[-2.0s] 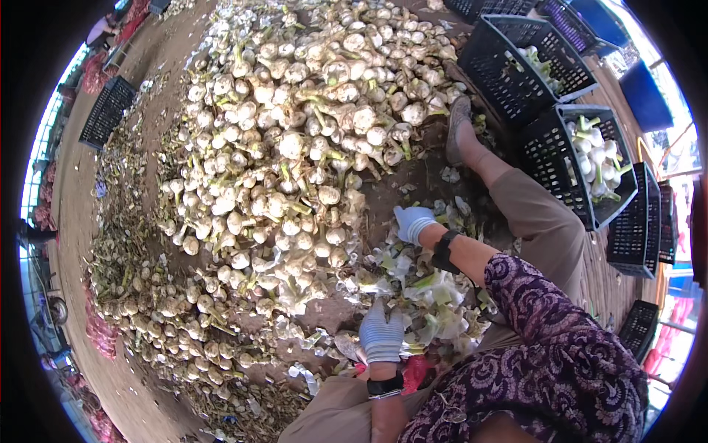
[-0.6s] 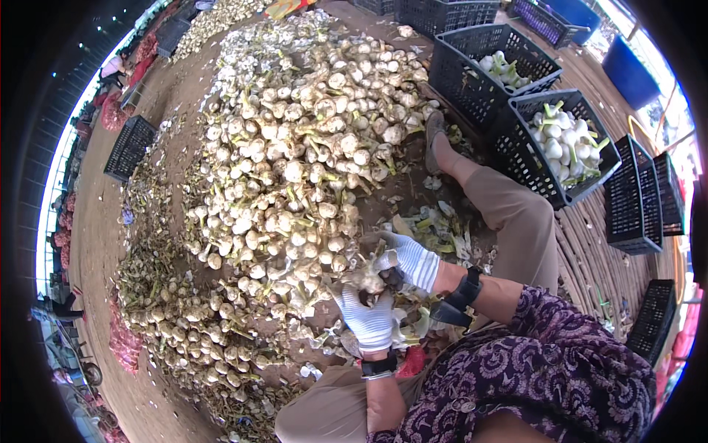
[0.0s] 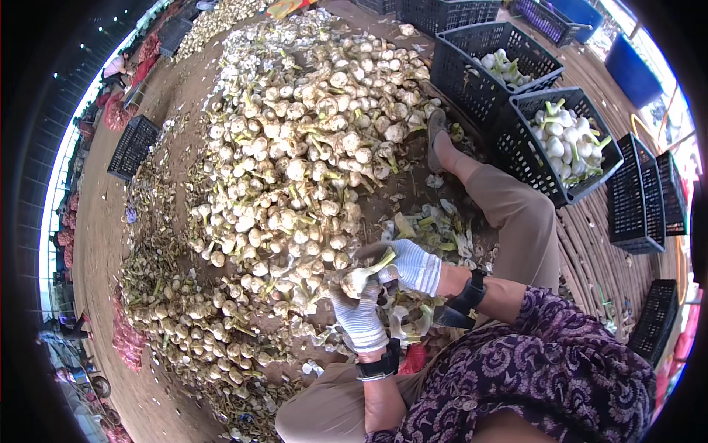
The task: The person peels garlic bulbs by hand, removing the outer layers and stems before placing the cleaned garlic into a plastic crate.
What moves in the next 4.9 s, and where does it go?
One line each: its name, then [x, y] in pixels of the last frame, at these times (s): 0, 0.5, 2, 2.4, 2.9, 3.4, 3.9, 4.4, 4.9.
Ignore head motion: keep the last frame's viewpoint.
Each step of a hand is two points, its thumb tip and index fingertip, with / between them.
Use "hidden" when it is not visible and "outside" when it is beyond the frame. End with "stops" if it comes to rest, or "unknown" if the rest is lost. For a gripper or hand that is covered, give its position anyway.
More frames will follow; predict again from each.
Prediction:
garlic bulb with long thin stem: [357, 281] [368, 297] [385, 259] [391, 261] [399, 257] [390, 261] [383, 259] [331, 308] hidden
left hand: [368, 281]/[344, 272] [343, 291]/[369, 287] [383, 270]/[389, 269] [374, 280]/[384, 283] [390, 272]/[384, 263] [375, 267]/[379, 260] [368, 282]/[368, 273] [333, 317]/[319, 301] outside
right hand: [375, 276]/[358, 253] [373, 273]/[361, 269] [387, 246]/[384, 240] [393, 245]/[384, 240] [392, 238]/[385, 242] [395, 247]/[387, 243] [392, 241]/[384, 238] [338, 285]/[326, 274] [355, 253]/[350, 256]

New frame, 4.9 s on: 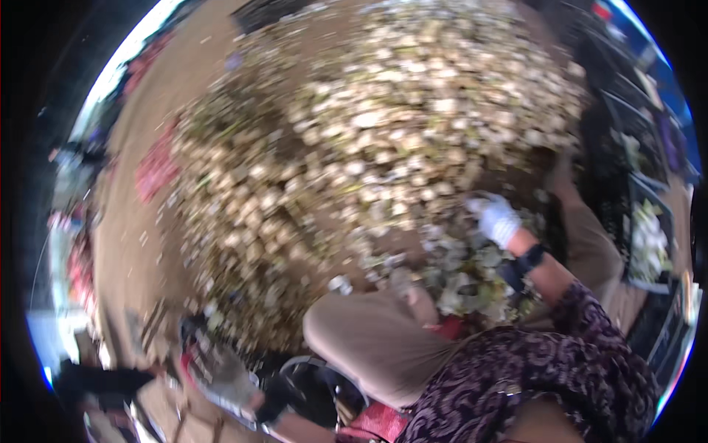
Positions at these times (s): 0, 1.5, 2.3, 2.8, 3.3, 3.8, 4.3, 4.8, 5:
garlic bulb with short green stem: hidden hidden [462, 217] [479, 215] [489, 219] [486, 214] [480, 228] [494, 230] [498, 227]
left hand: [191, 363]/[190, 342] [448, 231]/[449, 219] [471, 226]/[459, 207] [488, 225]/[470, 205] [499, 229]/[481, 210] [472, 207]/[487, 217] [468, 214]/[485, 232] [470, 222]/[458, 199] [496, 235]/[498, 212]
right hand: [472, 203]/[463, 203] [486, 205]/[484, 194] [484, 223]/[479, 209] [493, 211]/[491, 191] [510, 210]/[497, 191] [496, 225]/[495, 194] [499, 217]/[502, 193] [507, 216]/[498, 216] [501, 211]/[498, 208]

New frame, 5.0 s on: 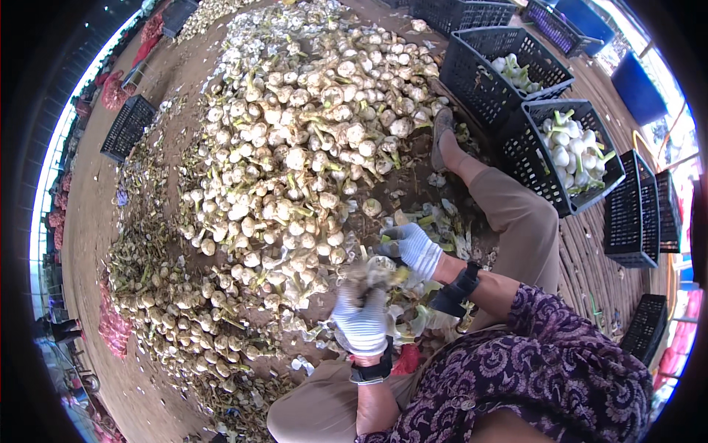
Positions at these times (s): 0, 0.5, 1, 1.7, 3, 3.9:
garlic bulb with short green stem: [381, 269] [379, 246] [376, 300] hidden [372, 314] [376, 298]
round garlic bulb with green stem: [372, 207] [372, 207] [372, 207] [359, 275] [368, 287] [381, 275]
left hand: [377, 285]/[364, 265] [401, 289]/[382, 273] [369, 287]/[370, 282] [375, 277]/[349, 264] [356, 293]/[359, 280] [356, 287]/[361, 283]
right hand: [380, 247]/[379, 242] [391, 227]/[389, 231] [376, 210]/[381, 199] [363, 250]/[362, 248] [381, 273]/[365, 261] [377, 256]/[372, 257]

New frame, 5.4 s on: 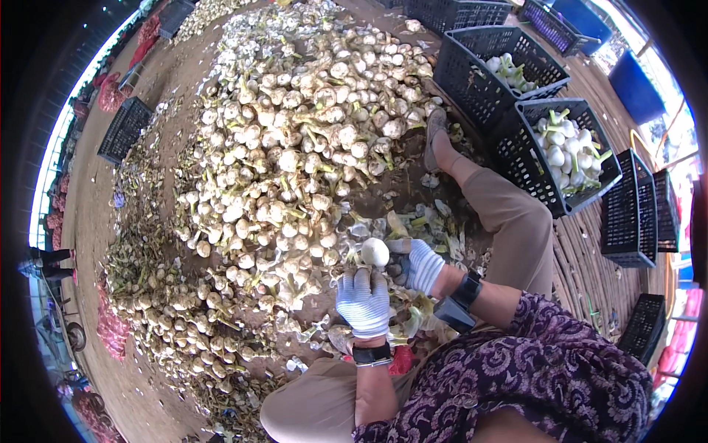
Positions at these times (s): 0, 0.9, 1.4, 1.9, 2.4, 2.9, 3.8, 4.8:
round garlic bulb with green stem: [375, 253] [537, 54] hidden hidden hidden hidden hidden hidden
large garlic bulb with stem: hidden hidden [353, 169] [348, 272] [350, 279] [354, 286] [342, 287] [370, 257]
left hand: [373, 272]/[366, 270] [369, 266]/[368, 259] [382, 275]/[377, 266] [359, 270]/[344, 258] [375, 281]/[337, 266] [324, 288]/[343, 273] [312, 289]/[342, 274] [349, 286]/[356, 285]
right hand: [390, 243]/[379, 248] [532, 76]/[518, 67] [358, 179]/[346, 159] [368, 283]/[330, 262] [350, 261]/[345, 233] [364, 279]/[351, 239] [374, 245]/[363, 222] [378, 228]/[378, 231]

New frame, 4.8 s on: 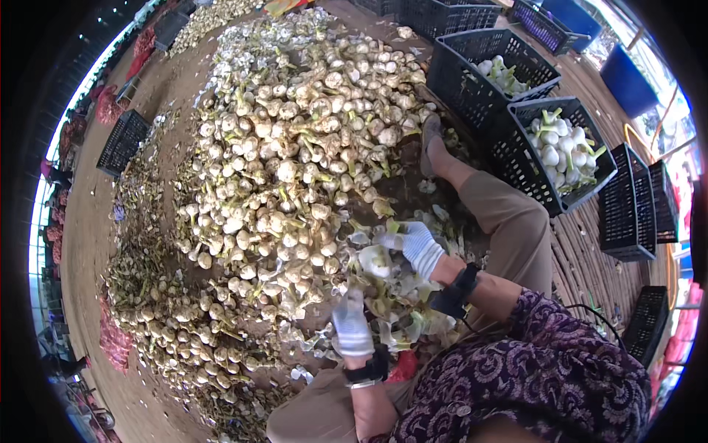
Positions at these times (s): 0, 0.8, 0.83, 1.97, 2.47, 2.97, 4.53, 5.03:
large garlic bulb with stem: [375, 260] [392, 251] [387, 258] [573, 126] hidden hidden hidden hidden
garlic bulb with thick green stem: [382, 207] [382, 207] [382, 207] [382, 207] [387, 208] [373, 269] [373, 276] [381, 283]
left hand: [355, 290]/[362, 288] [393, 274]/[388, 272] [393, 275]/[387, 272] [397, 283]/[388, 287] [400, 291]/[391, 277] [387, 278]/[366, 258] [344, 275]/[367, 267] [352, 275]/[339, 272]
right hand: [383, 232]/[383, 235] [413, 227]/[408, 232] [411, 233]/[405, 237] [558, 150]/[535, 139] [394, 213]/[390, 203] [389, 252]/[380, 232] [383, 263]/[378, 250] [395, 260]/[391, 257]

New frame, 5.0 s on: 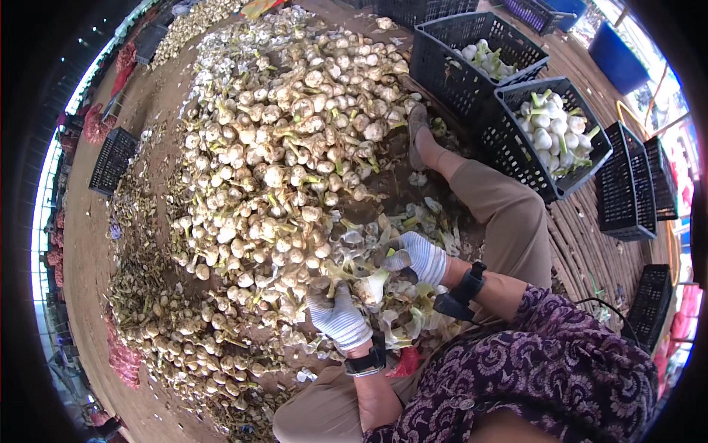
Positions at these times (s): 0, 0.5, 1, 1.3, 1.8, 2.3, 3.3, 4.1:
garlic bulb with thick green stem: [371, 288] [380, 249] [394, 190] [488, 51] hidden hidden hidden hidden
small garlic bulb with stem: [360, 193] [360, 193] [360, 193] [360, 193] [352, 230] [359, 276] [361, 279] [350, 283]
left hand: [341, 283]/[327, 282] [379, 282]/[382, 284] [370, 292]/[366, 294] [381, 297]/[374, 287] [370, 280]/[349, 269] [376, 280]/[350, 265] [371, 282]/[348, 269] [366, 291]/[345, 274]
right hand: [382, 265]/[378, 262] [400, 225]/[394, 226] [425, 177]/[418, 181] [394, 144]/[390, 143] [369, 221]/[359, 219] [359, 261]/[350, 242] [367, 264]/[354, 251] [365, 274]/[352, 263]

